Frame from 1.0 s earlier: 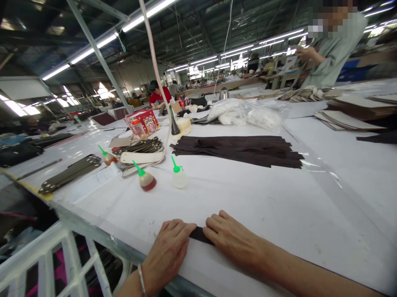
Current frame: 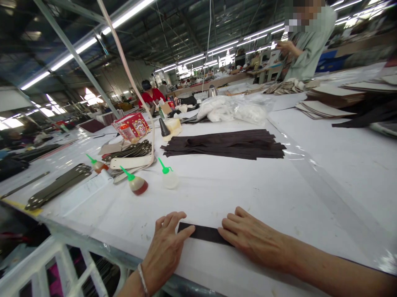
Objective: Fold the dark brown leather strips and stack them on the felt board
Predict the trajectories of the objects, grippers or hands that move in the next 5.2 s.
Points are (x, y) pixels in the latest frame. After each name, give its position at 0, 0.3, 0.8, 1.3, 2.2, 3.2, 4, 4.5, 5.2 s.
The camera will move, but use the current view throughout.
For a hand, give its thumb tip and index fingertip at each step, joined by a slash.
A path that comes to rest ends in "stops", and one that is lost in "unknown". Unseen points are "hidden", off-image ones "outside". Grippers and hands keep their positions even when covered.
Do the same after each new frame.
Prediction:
dark brown leather strip: (214, 235) (312, 248) (338, 253) (270, 255) (292, 267) (272, 251) (299, 244) stops
left hand: (177, 233)/(197, 226) (210, 240)/(225, 230) (208, 244)/(227, 230) (208, 244)/(230, 230) (198, 242)/(210, 228) (218, 243)/(234, 231) (213, 246)/(234, 233) (214, 244)/(234, 233) (225, 241)/(244, 235)
right hand: (227, 235)/(228, 241) (228, 236)/(231, 241) (256, 243)/(261, 252) (264, 240)/(260, 245) (271, 239)/(265, 249) (269, 246)/(255, 237) (279, 240)/(268, 240) (279, 241)/(269, 239) (292, 242)/(278, 242)

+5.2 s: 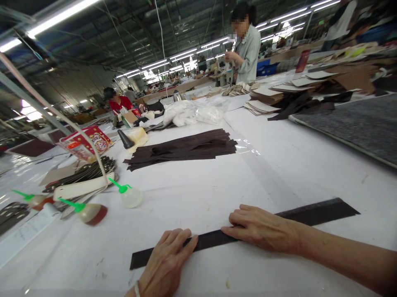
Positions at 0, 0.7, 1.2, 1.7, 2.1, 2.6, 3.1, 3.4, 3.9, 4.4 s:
dark brown leather strip: (241, 231) (238, 232) (241, 232) (212, 242) (211, 241) (211, 240) (216, 241) (217, 242) (217, 242) (213, 243)
left hand: (182, 250)/(200, 238) (198, 247)/(220, 230) (158, 259)/(173, 238) (157, 249)/(163, 234) (180, 246)/(192, 233) (178, 252)/(194, 230) (181, 253)/(205, 230) (187, 248)/(209, 231) (168, 261)/(189, 237) (215, 257)/(227, 232)
right hand: (236, 231)/(227, 234) (237, 232)/(225, 233) (233, 234)/(226, 238) (208, 237)/(203, 244) (210, 238)/(206, 245) (221, 237)/(212, 238) (231, 238)/(224, 239) (235, 240)/(230, 242) (236, 240)/(230, 242) (238, 238)/(241, 243)

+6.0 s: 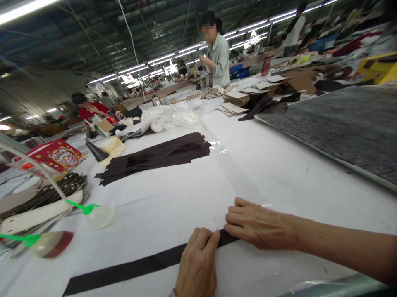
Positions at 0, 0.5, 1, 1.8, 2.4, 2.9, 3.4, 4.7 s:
dark brown leather strip: (180, 253) (180, 254) (185, 253) (194, 250) (202, 247) (202, 247) (187, 251) (162, 255)
left hand: (209, 248)/(224, 234) (207, 249)/(224, 227) (217, 243)/(233, 225) (227, 242)/(247, 220) (233, 238)/(255, 218) (236, 240)/(254, 221) (228, 251)/(239, 227) (153, 273)/(151, 247)
right hand: (232, 227)/(238, 235) (244, 228)/(245, 231) (251, 224)/(250, 229) (267, 223)/(265, 226) (282, 218)/(274, 220) (285, 221)/(267, 217) (272, 240)/(254, 233) (228, 269)/(210, 256)

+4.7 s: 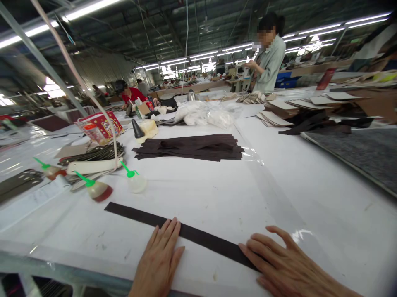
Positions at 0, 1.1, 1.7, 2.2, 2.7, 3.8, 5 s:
dark brown leather strip: (189, 233) (185, 225) (185, 226) (186, 227) (186, 225) (188, 225) (197, 235)
left hand: (178, 245)/(179, 223) (268, 289)/(276, 274) (261, 288)/(274, 276) (264, 289)/(274, 276) (256, 274)/(260, 254) (257, 277)/(269, 260) (263, 281)/(259, 256)
right hand: (255, 271)/(238, 252) (299, 276)/(277, 261) (291, 275)/(296, 286) (295, 256)/(287, 260) (276, 270)/(270, 271) (302, 285)/(281, 265) (311, 292)/(273, 264)

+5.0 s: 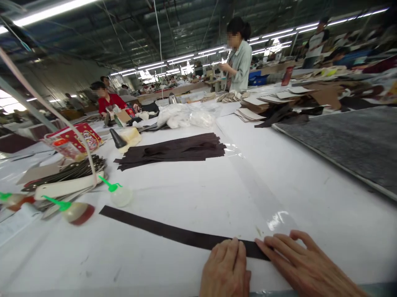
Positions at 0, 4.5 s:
left hand: (251, 267)/(247, 245) (244, 169)/(245, 167)
right hand: (293, 267)/(259, 249) outside

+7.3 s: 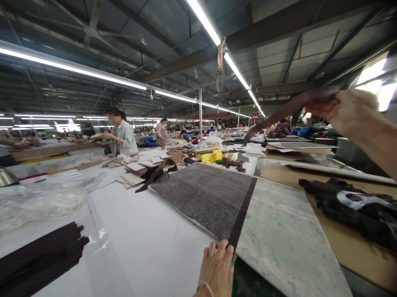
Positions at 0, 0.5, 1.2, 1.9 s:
dark brown leather strip: (287, 110) (189, 186) hidden hidden
right hand: (344, 95)/(307, 119) (185, 191)/(187, 197) unknown

